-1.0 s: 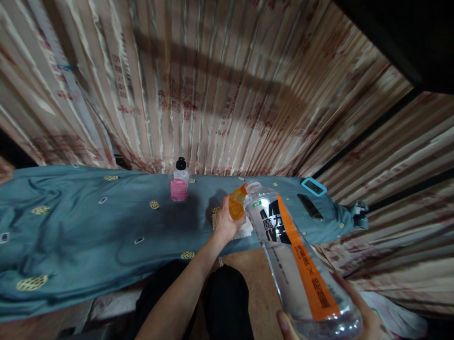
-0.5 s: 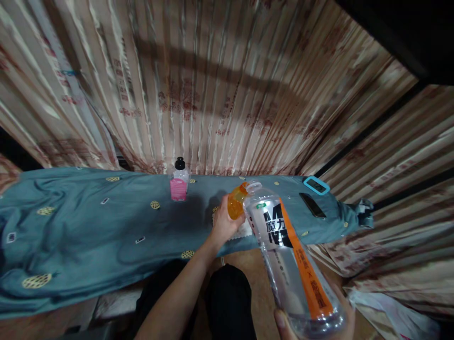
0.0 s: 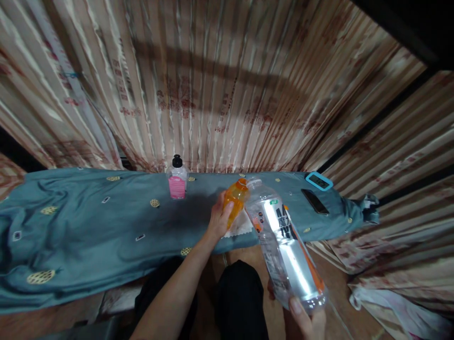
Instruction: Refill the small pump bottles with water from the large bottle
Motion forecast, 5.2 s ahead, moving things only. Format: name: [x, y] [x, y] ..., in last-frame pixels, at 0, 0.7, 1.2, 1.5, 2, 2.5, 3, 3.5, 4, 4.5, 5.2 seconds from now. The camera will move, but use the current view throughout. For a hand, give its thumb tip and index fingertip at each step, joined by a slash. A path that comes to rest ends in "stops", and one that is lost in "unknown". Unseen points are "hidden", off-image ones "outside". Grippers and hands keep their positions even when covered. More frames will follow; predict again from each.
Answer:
large clear bottle with orange label: [284, 247] [278, 244] [248, 246] [220, 246] [197, 237] [185, 203] [178, 200] [178, 206] stops
orange pump head with dip tube: hidden [298, 217] [298, 217] [298, 217] [298, 217] [298, 217] [286, 209] [292, 217] [371, 280] [345, 204] [336, 138]
left hand: [231, 202]/[232, 195] [234, 204]/[232, 194] [216, 220]/[215, 206] [226, 260]/[216, 243] [213, 246]/[192, 233] [200, 215]/[180, 203] [192, 211]/[172, 202] [189, 223]/[155, 205] [214, 252]/[200, 227] [239, 225]/[221, 198] [235, 221]/[224, 201]
right hand: [289, 294]/[290, 270] [303, 287]/[275, 263] [278, 280]/[251, 265] [241, 267]/[225, 268] [223, 266]/[211, 259] [258, 255]/[256, 246] [281, 214]/[286, 210] [287, 220]/[291, 218] [357, 268]/[348, 272] [343, 202]/[331, 199] [319, 145]/[309, 149]

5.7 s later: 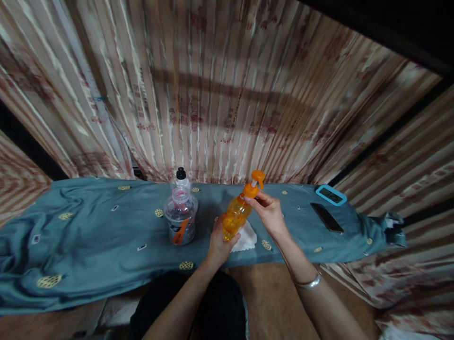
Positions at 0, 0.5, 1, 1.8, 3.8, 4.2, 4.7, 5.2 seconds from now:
right hand: [245, 196]/[244, 190] [248, 202]/[250, 183] [246, 200]/[241, 193] [247, 204]/[240, 195] [242, 204]/[243, 188] [245, 202]/[237, 196] [246, 203]/[238, 197] [247, 206]/[246, 198]

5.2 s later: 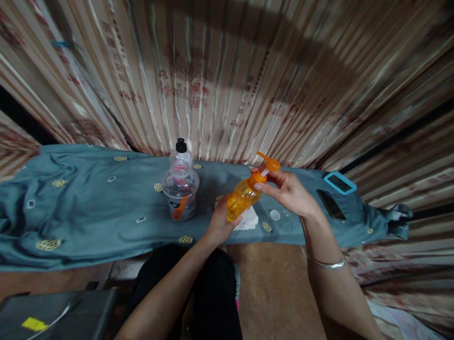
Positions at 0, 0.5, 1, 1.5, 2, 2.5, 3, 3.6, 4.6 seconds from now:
right hand: [254, 188]/[252, 179] [255, 182]/[253, 174] [254, 189]/[249, 179] [252, 186]/[249, 178] [241, 178]/[254, 177] [245, 179]/[253, 174] [246, 183]/[249, 176] stops

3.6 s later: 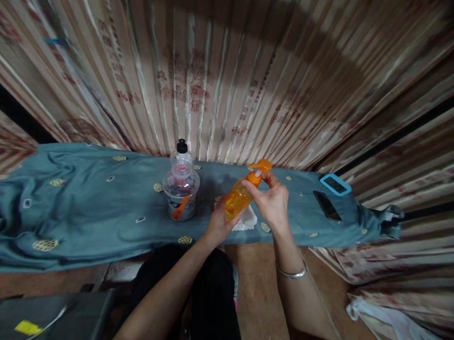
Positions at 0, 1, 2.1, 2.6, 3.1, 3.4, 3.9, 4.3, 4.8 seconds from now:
white wipe: [245, 220] [245, 220] [245, 220] [240, 224] [247, 219] [268, 189] [249, 195] [241, 187] [251, 193]
right hand: [245, 181]/[254, 176] [243, 182]/[253, 175] [245, 179]/[253, 175] [241, 207]/[248, 201] [249, 207]/[253, 203] [263, 187]/[263, 181] [243, 206]/[254, 190] [237, 175]/[242, 172] [245, 180]/[239, 175]

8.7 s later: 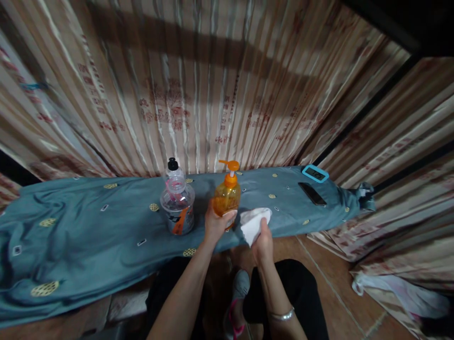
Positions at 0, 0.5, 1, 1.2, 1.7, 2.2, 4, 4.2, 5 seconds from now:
small orange bottle: [226, 198] [236, 202] [238, 200] [238, 200] [238, 202] [233, 199] hidden [258, 171] [258, 171]
orange pump head with dip tube: [232, 173] [244, 171] [247, 174] [247, 175] [246, 176] [238, 172] hidden [268, 149] [268, 149]
white wipe: [253, 224] [242, 192] [250, 221] [251, 227] [248, 200] [248, 200] [248, 200] [248, 200] [232, 216]
right hand: [257, 214]/[251, 211] [231, 186]/[241, 177] unknown

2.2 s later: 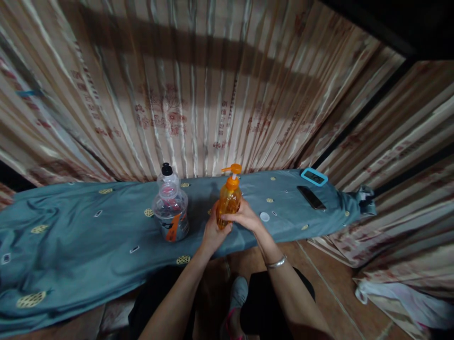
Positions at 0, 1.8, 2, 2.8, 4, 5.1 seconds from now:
small orange bottle: [228, 204] hidden [253, 176] stops
orange pump head with dip tube: [234, 177] hidden [264, 153] stops
white wipe: [238, 209] [238, 209] [238, 209] [224, 224] [224, 231] [224, 231]
small pink-labelled bottle with black cap: [168, 180] [168, 180] [168, 180] [168, 180] [168, 180] [222, 191]
left hand: [231, 224]/[222, 202] [227, 231]/[219, 211] [226, 233]/[218, 212] [217, 245]/[203, 223] [187, 215]/[136, 201] [165, 226]/[120, 208]

